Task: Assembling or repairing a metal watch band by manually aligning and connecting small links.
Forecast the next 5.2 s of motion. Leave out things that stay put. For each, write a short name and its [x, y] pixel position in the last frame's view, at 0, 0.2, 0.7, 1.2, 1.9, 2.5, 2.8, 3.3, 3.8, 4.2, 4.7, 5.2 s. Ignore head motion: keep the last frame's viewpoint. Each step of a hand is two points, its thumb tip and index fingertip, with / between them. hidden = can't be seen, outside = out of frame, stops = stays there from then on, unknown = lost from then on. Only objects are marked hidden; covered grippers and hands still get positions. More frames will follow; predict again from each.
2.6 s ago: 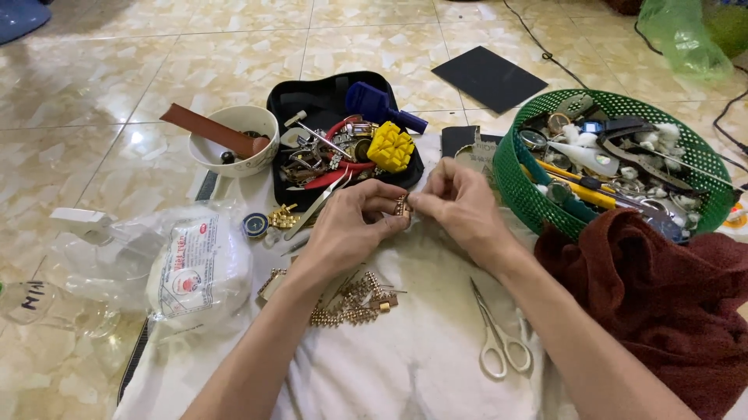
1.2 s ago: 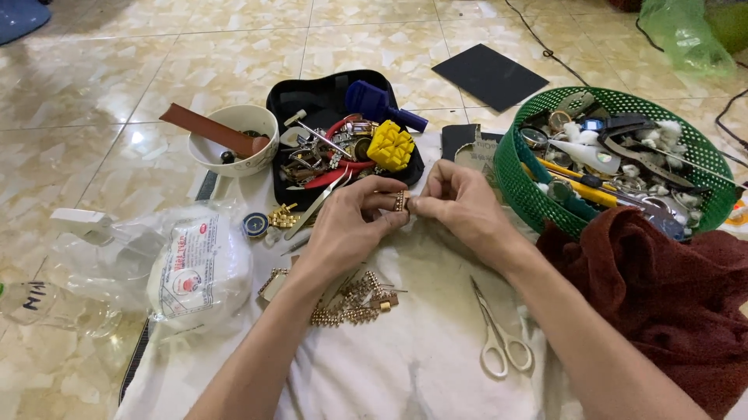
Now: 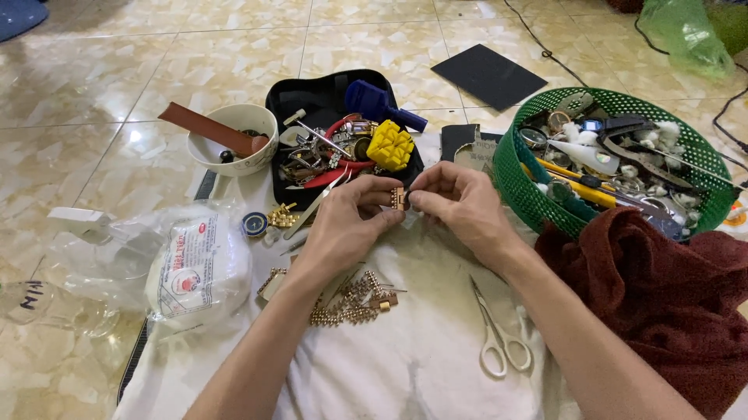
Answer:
left hand: [403, 218]/[401, 189] [406, 223]/[402, 192] [402, 221]/[400, 190] [407, 224]/[404, 193] [408, 229]/[407, 197] [407, 227]/[405, 197] [406, 228]/[407, 196] [404, 228]/[407, 195] [406, 225]/[407, 196] [409, 228]/[410, 196] stops
right hand: [412, 201]/[413, 190] [415, 195]/[423, 182] [414, 194]/[436, 186] [410, 202]/[426, 193] [415, 207]/[437, 199] [409, 205]/[433, 195] [409, 211]/[426, 200] [410, 212]/[430, 203] [414, 201]/[443, 195] [410, 217]/[435, 208] [416, 204]/[444, 198] [413, 208]/[442, 200]

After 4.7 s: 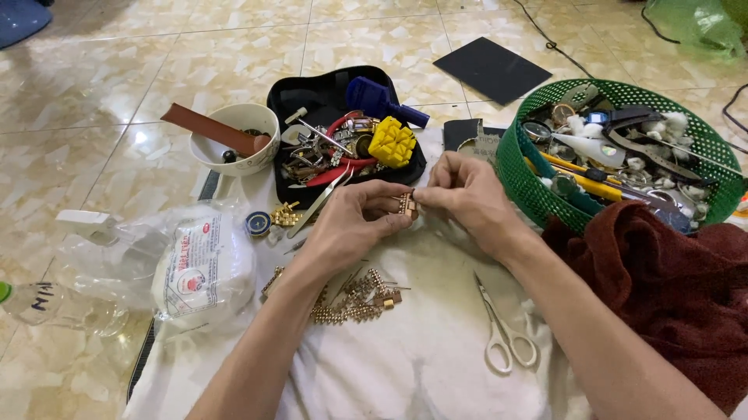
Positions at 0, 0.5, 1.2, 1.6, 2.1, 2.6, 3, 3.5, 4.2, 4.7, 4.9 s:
right hand: [416, 200]/[443, 193] [413, 205]/[442, 196] [410, 207]/[438, 202] [413, 196]/[440, 191] [415, 194]/[446, 192] [413, 209]/[434, 205] [417, 200]/[448, 194] [417, 198]/[447, 195] [418, 205]/[448, 196] [413, 213]/[437, 210] [414, 207]/[438, 202]

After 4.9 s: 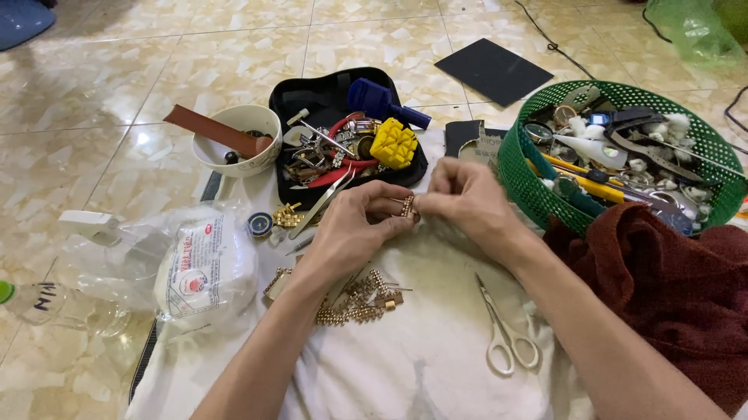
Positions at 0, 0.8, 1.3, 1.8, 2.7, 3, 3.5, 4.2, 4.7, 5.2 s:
right hand: [416, 207]/[439, 202] [418, 205]/[442, 201] [422, 200]/[453, 194] [419, 208]/[443, 202] [416, 215]/[448, 212] [417, 213]/[451, 207] [421, 201]/[457, 201] [415, 203]/[450, 203] [415, 204]/[445, 203] [408, 209]/[442, 205]

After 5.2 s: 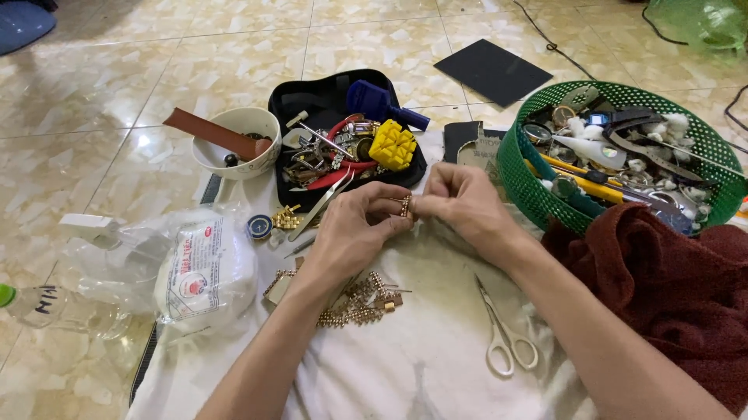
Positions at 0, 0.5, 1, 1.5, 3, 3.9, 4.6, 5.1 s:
right hand: [408, 209]/[442, 206] [417, 202]/[451, 202] [415, 203]/[440, 204] [415, 213]/[443, 211] [419, 200]/[445, 204] [428, 190]/[451, 194] [418, 202]/[428, 191] [419, 198]/[430, 189]

